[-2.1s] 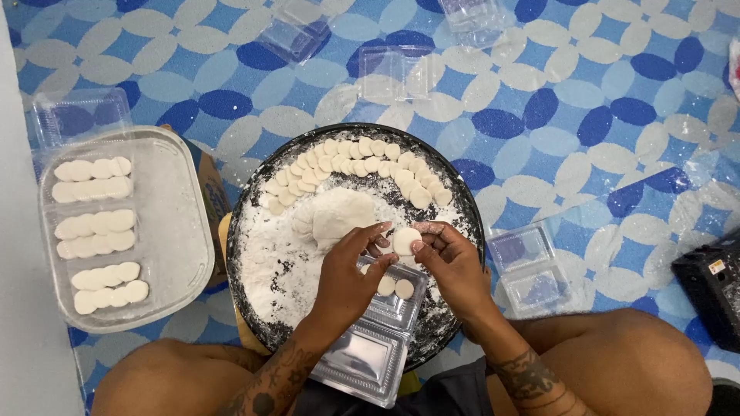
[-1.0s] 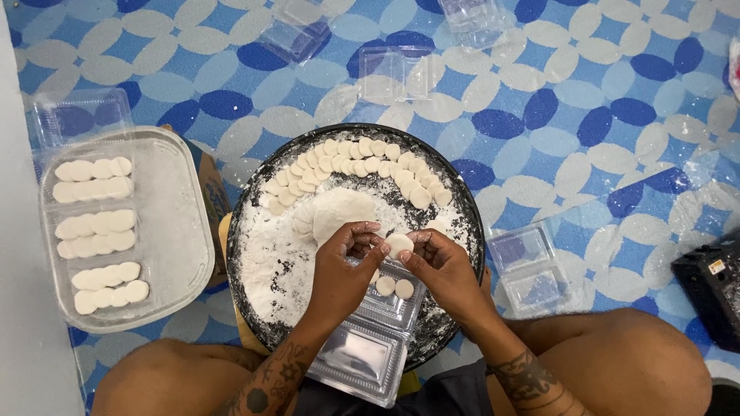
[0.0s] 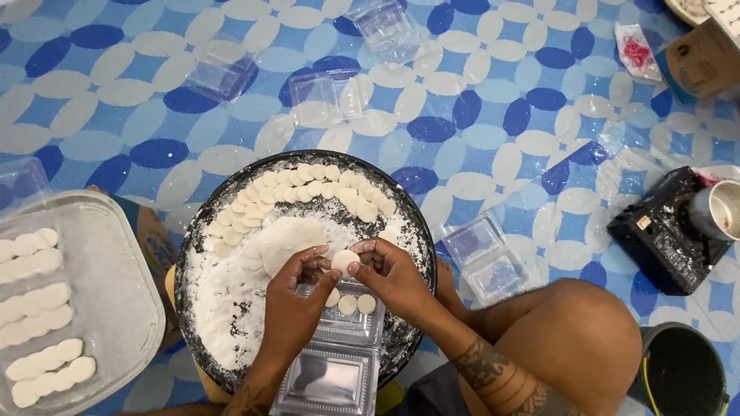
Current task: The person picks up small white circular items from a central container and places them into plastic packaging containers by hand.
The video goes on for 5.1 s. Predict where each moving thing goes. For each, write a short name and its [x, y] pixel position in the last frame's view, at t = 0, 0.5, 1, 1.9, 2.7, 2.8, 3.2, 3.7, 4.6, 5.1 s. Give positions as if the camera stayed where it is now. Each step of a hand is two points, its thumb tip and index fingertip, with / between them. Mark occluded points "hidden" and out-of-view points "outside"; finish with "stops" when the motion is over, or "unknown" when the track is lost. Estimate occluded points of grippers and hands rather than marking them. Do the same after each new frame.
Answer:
white dough disc: [345, 262] [350, 270] [354, 280] [343, 277] [346, 279] [347, 278] [353, 277] [346, 277] [357, 276] [355, 273]
left hand: [336, 272]/[328, 250] [356, 290]/[343, 259] [358, 298]/[348, 271] [348, 293]/[335, 266] [353, 293]/[341, 275] [354, 293]/[342, 273] [353, 299]/[345, 270] [346, 297]/[336, 272] [347, 280]/[345, 277] [349, 274]/[352, 277]
right hand: [348, 266]/[348, 253] [361, 275]/[359, 254] [367, 286]/[363, 264] [352, 284]/[348, 266] [352, 286]/[351, 257] [352, 283]/[350, 256] [358, 282]/[359, 252] [350, 285]/[347, 262] [359, 281]/[355, 259] [351, 288]/[349, 260]

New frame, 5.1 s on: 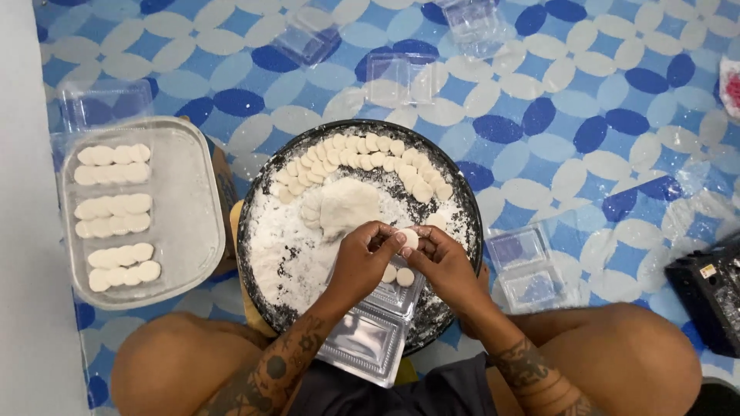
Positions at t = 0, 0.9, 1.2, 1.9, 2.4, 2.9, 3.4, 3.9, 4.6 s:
white dough disc: [407, 239] [403, 235] [403, 236] [399, 239] [402, 246] [400, 254] [404, 242] [402, 239] [408, 239]
left hand: [402, 238]/[403, 242] [402, 234]/[399, 242] [398, 231]/[397, 243] [399, 251]/[394, 257] [403, 269]/[393, 226] [409, 270]/[398, 249] [400, 240]/[399, 242] [397, 236]/[395, 225] [411, 261]/[401, 227]
right hand: [400, 252]/[402, 228] [403, 242]/[403, 225] [407, 241]/[407, 223] [409, 238]/[405, 233] [407, 251]/[409, 231] [407, 263]/[406, 254] [411, 249]/[409, 233] [406, 246]/[407, 226] [412, 247]/[415, 223]

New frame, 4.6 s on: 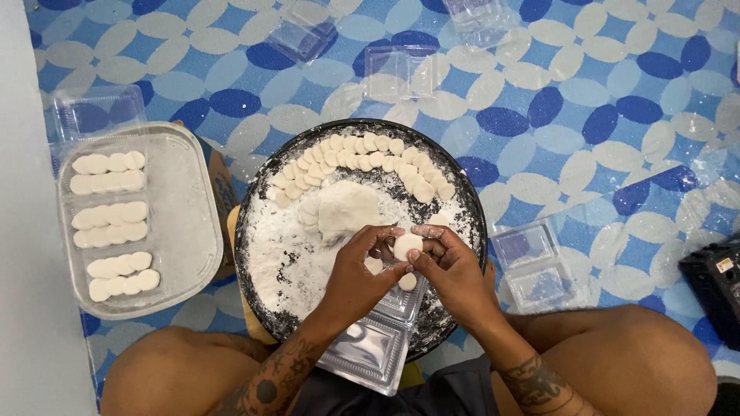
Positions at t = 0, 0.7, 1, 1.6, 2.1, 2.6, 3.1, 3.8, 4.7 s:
left hand: [410, 269]/[400, 234] [408, 264]/[399, 235] [408, 265]/[397, 238] [405, 264]/[395, 241] [400, 258]/[395, 233] [398, 254]/[399, 231] [403, 257]/[400, 228] [401, 257]/[398, 225] [403, 263]/[402, 236]
right hand: [411, 254]/[414, 228] [411, 256]/[413, 227] [411, 256]/[407, 235] [421, 248]/[422, 223] [411, 255]/[410, 226] [427, 246]/[427, 220] [423, 246]/[422, 221] [418, 245]/[422, 219] [408, 255]/[408, 240]

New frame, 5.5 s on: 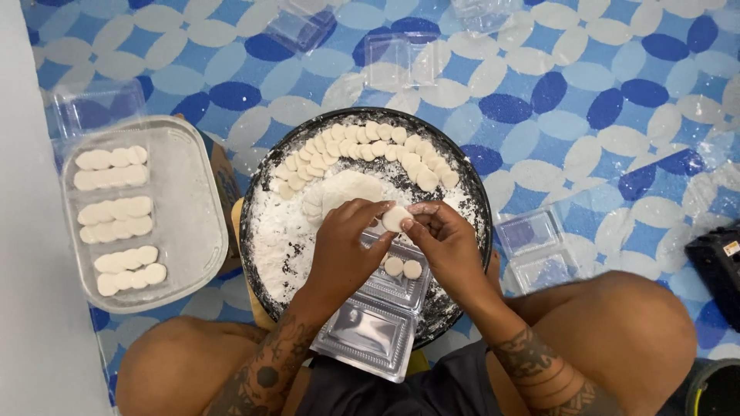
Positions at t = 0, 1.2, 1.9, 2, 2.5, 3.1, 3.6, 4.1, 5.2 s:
white dough disc: [397, 218] [358, 230] [368, 246] [367, 248] [365, 249] [377, 258] [377, 258] [378, 258] hidden
left hand: [391, 233]/[391, 207] [365, 253]/[352, 220] [365, 249]/[360, 244] [365, 249]/[361, 245] [365, 249]/[358, 243] [369, 256]/[369, 245] [375, 267]/[371, 247] [372, 263]/[373, 248] [402, 246]/[397, 240]
right hand: [403, 222]/[406, 206] [366, 235]/[360, 214] [374, 254]/[378, 248] [376, 260]/[376, 247] [380, 274]/[376, 236] [388, 276]/[383, 246] [391, 282]/[385, 260] [389, 279]/[387, 264] [444, 219]/[449, 193]

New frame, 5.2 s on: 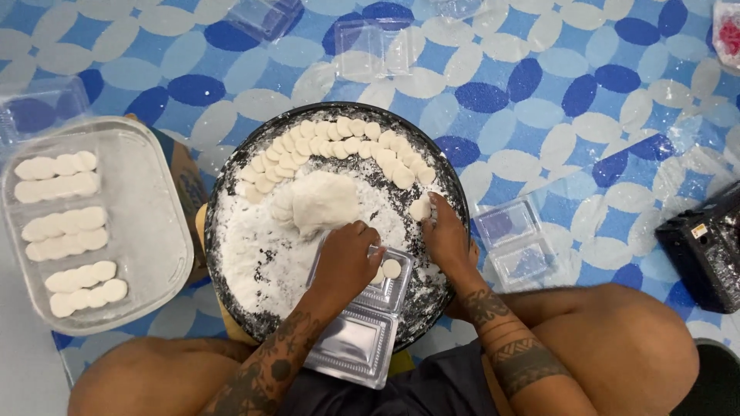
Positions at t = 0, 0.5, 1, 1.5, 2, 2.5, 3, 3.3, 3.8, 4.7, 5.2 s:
white dough disc: [421, 209] [416, 214] [387, 215] [384, 220] [372, 211] [377, 218] [386, 206] [382, 208] [377, 214] [371, 210] [370, 211]
left hand: [380, 252]/[376, 246] [380, 248]/[377, 239] [383, 226]/[384, 202] [382, 230]/[379, 214] [370, 223]/[370, 211] [367, 221]/[373, 213] [373, 220]/[371, 198] [383, 225]/[373, 196] [378, 222]/[371, 214] [374, 220]/[369, 209] [379, 222]/[361, 206]
right hand: [425, 222]/[430, 194] [419, 220]/[419, 211] [395, 223]/[402, 206] [389, 223]/[393, 206] [379, 220]/[385, 202] [381, 222]/[384, 213] [402, 211]/[403, 204] [388, 210]/[384, 196] [384, 216]/[379, 202] [381, 214]/[380, 204] [384, 211]/[380, 209]

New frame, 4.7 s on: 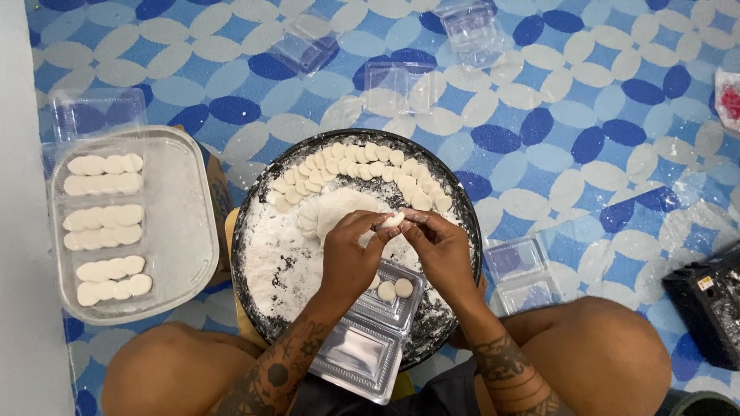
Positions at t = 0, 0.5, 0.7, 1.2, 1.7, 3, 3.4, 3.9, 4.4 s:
white dough disc: [393, 220] [392, 221] [398, 219] [391, 223] [391, 224] [397, 224] [391, 228] [384, 229] [382, 245]
left hand: [396, 228]/[392, 218] [399, 231]/[384, 215] [400, 230]/[393, 210] [393, 231]/[391, 210] [394, 232]/[393, 212] [393, 240]/[386, 217] [391, 245]/[381, 223] [380, 242]/[375, 232] [372, 245]/[376, 225]
right hand: [402, 223]/[402, 214] [405, 221]/[401, 219] [415, 219]/[408, 214] [407, 222]/[403, 214] [403, 224]/[402, 217] [410, 226]/[405, 223] [403, 229]/[398, 230] [392, 232]/[390, 219] [387, 244]/[386, 236]

